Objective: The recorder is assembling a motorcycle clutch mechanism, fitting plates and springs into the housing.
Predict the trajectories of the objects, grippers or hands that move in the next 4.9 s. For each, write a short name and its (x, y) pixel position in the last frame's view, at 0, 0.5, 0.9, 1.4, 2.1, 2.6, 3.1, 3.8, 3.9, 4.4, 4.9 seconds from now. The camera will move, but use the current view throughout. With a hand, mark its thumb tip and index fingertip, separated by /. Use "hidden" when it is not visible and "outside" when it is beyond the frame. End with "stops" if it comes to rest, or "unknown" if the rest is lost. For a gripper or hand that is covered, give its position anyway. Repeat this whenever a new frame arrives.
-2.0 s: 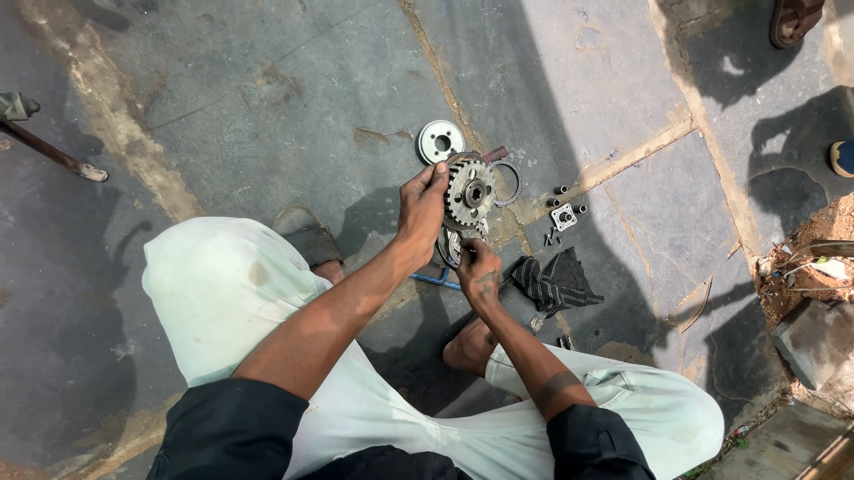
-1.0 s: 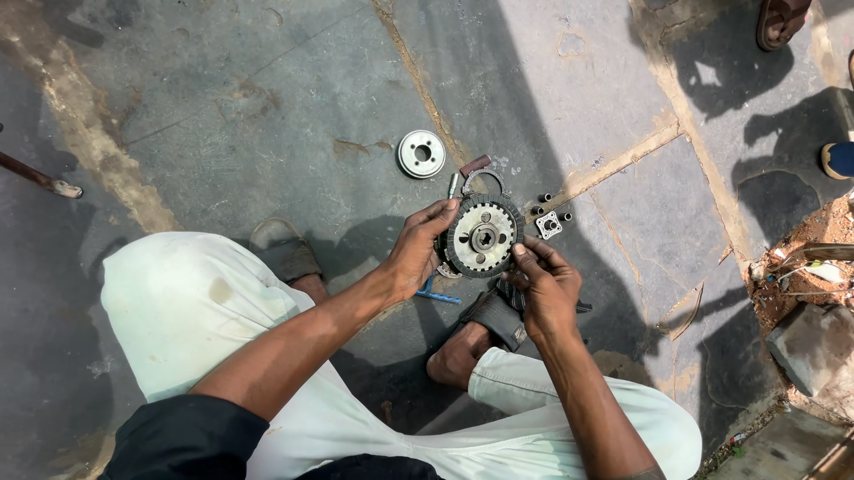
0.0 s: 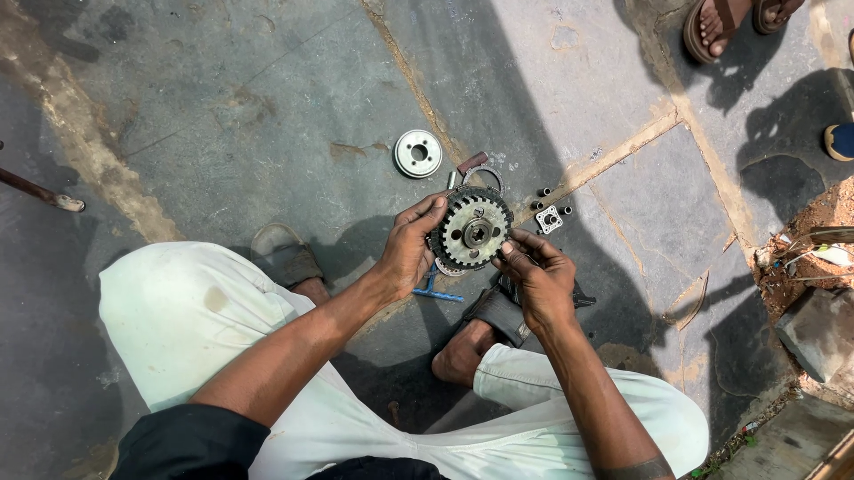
toothed silver clutch hub: (475, 232) (470, 233) (454, 215) (447, 212) (448, 216) (447, 216) (452, 218) (452, 221) (454, 222) (459, 224) (467, 232)
dark friction plate ring: (472, 229) (466, 231) (451, 215) (444, 211) (446, 216) (444, 216) (450, 217) (445, 215) (448, 216) (452, 222) hidden
steel clutch plate ring: (451, 264) (451, 264) (451, 264) (451, 264) (462, 254) (545, 213) (579, 248) (454, 266) (456, 265) (499, 235) (485, 242)
left hand: (439, 201)/(464, 197) (433, 201)/(460, 198) (419, 185)/(441, 186) (411, 183)/(431, 185) (415, 187)/(432, 186) (415, 187)/(431, 185) (423, 190)/(435, 183) (427, 203)/(442, 198) (429, 204)/(444, 197) (429, 199)/(445, 183) (439, 203)/(459, 196)
right hand: (508, 249)/(509, 236) (503, 248)/(505, 234) (480, 248)/(481, 240) (464, 300)/(447, 273) (484, 258)/(483, 242) (576, 216)/(571, 215) (596, 210)/(584, 220) (415, 316)/(476, 222) (420, 315)/(477, 221) (453, 280)/(518, 204) (485, 251)/(493, 212)

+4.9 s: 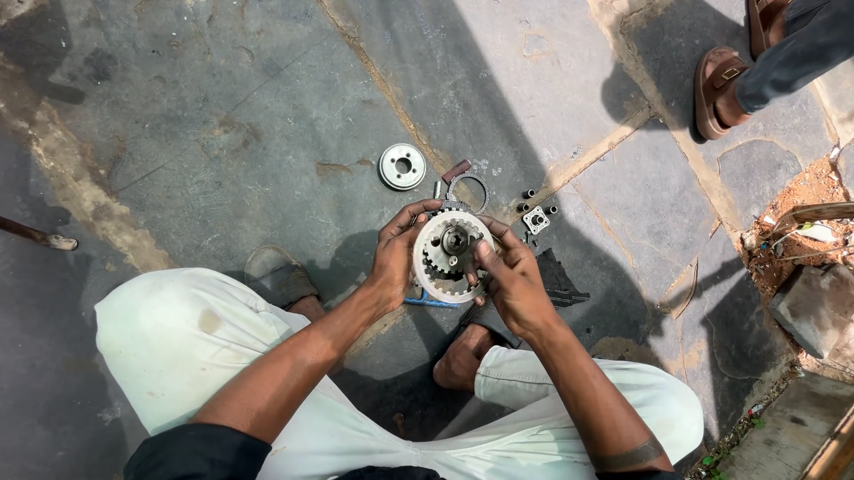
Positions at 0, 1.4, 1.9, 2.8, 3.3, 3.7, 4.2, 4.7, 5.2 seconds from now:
steel clutch plate ring: (454, 256) (454, 235) (454, 239) (454, 242) (454, 242) (453, 242) (456, 241) stops
right hand: (470, 261)/(475, 222) (448, 275)/(450, 276) (434, 289)/(484, 210) (436, 292)/(483, 207) (438, 290)/(480, 206) (433, 293)/(478, 206) (504, 236)/(488, 228) (507, 240)/(496, 228) (503, 239)/(495, 229)

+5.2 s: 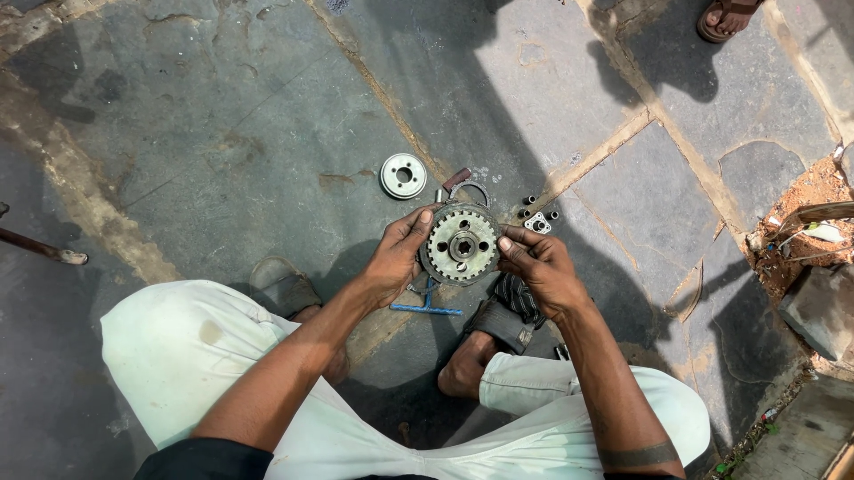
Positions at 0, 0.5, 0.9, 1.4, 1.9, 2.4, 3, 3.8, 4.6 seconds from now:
toothed silver clutch hub: (462, 245) (458, 242) (448, 234) (427, 232) (432, 241) (427, 232) (450, 231) (468, 241) (467, 243)
steel clutch plate ring: (460, 244) (457, 242) (446, 234) (425, 232) (431, 240) (426, 232) (447, 230) hidden hidden
dark friction plate ring: (423, 279) (423, 279) (423, 279) (423, 279) (417, 281) (454, 254) (564, 204) (475, 240) (466, 244)
left hand: (426, 212)/(452, 208) (426, 214)/(447, 218) (414, 211)/(435, 214) (395, 208)/(416, 207) (401, 212)/(420, 216) (401, 209)/(416, 207) (443, 230)/(433, 197) (452, 237)/(450, 203) (446, 237)/(452, 205)
right hand: (501, 243)/(493, 233) (492, 244)/(486, 233) (485, 233)/(474, 232) (444, 325)/(420, 304) (432, 313)/(423, 302) (478, 254)/(488, 224) (596, 227)/(595, 213) (506, 259)/(502, 250) (506, 259)/(509, 240)

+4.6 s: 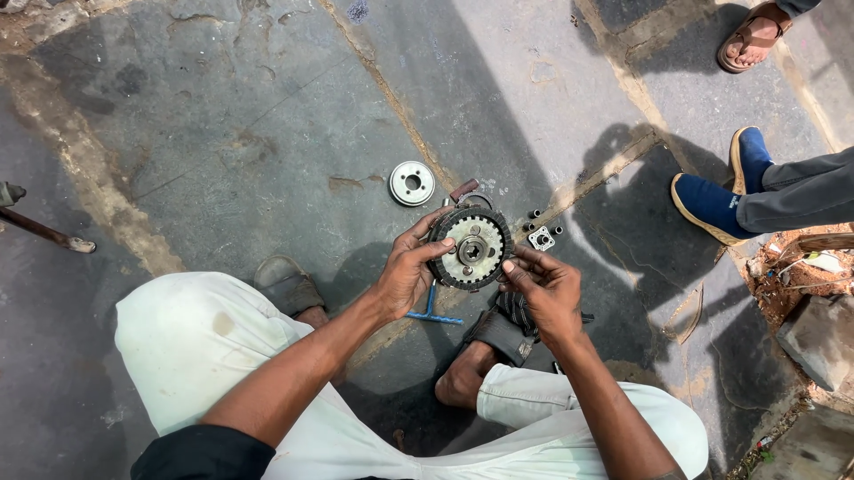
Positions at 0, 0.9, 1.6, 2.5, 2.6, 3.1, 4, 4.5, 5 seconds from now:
toothed silver clutch hub: (470, 249) (468, 252) (462, 310) (458, 317) (457, 318) (456, 319) (429, 234) stops
dark friction plate ring: (470, 248) (466, 250) (468, 305) (465, 315) (465, 316) (464, 317) (428, 233) stops
left hand: (449, 242)/(456, 211) (441, 248)/(455, 210) (456, 288)/(480, 260) (459, 301)/(489, 268) (459, 301)/(490, 269) (459, 301)/(489, 273) (394, 210)/(410, 205) stops
right hand: (508, 267)/(512, 248) (504, 268)/(510, 244) (514, 296)/(500, 264) (511, 300)/(499, 267) (511, 300)/(500, 268) (509, 301)/(498, 275) (444, 303)/(435, 284) (453, 305)/(444, 281) (455, 305)/(446, 299)

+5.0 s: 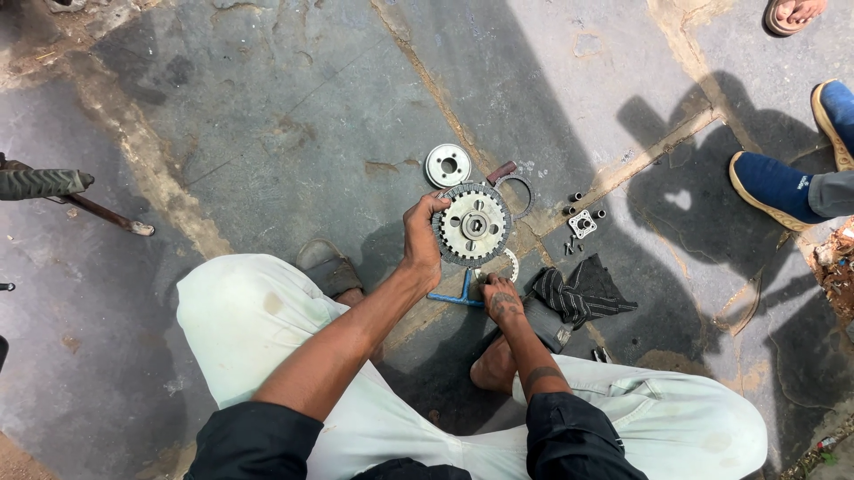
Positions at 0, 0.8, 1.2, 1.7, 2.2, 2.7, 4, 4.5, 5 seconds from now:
toothed silver clutch hub: (472, 224) (468, 224) (466, 223) (463, 220) (470, 230) (477, 230) (493, 231) stops
steel clutch plate ring: (498, 265) (482, 274) (493, 231) (540, 244) (567, 245) (571, 203) (514, 200) (528, 197) (531, 196)
left hand: (439, 201)/(455, 201) (436, 200)/(452, 204) (438, 197)/(452, 202) (436, 194)/(449, 192) (441, 198)/(457, 199) (445, 200)/(467, 193) (464, 210)/(478, 193) (461, 209)/(476, 190) (456, 206)/(473, 188)
right hand: (492, 297)/(482, 291) (497, 273)/(502, 267) (539, 223)/(538, 218) (584, 239)/(585, 224) (588, 246)/(591, 233) (604, 234)/(600, 226) (531, 252)/(525, 246) (529, 252)/(528, 243) (527, 248)/(530, 237)

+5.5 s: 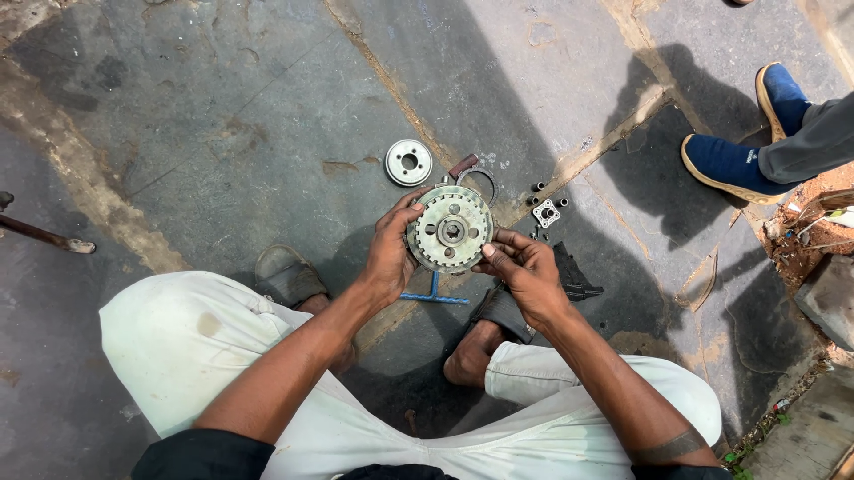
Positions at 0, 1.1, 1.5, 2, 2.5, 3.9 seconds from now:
toothed silver clutch hub: (451, 231) (449, 201) (403, 206) (414, 200) (411, 202) (471, 227)
steel clutch plate ring: (450, 229) (448, 201) (401, 206) (410, 201) (409, 202) (463, 219)
dark friction plate ring: (474, 188) (474, 188) (474, 188) (469, 181) (452, 155) (473, 240)
left hand: (418, 206)/(438, 191) (427, 192)/(432, 175) (387, 191)/(390, 185) (400, 191)/(400, 182) (396, 191)/(398, 182) (436, 211)/(454, 192)
right hand: (487, 248)/(481, 237) (490, 219)/(482, 204) (482, 222)/(480, 212) (451, 231)/(456, 207) (481, 141)/(482, 137) (531, 239)/(532, 225)

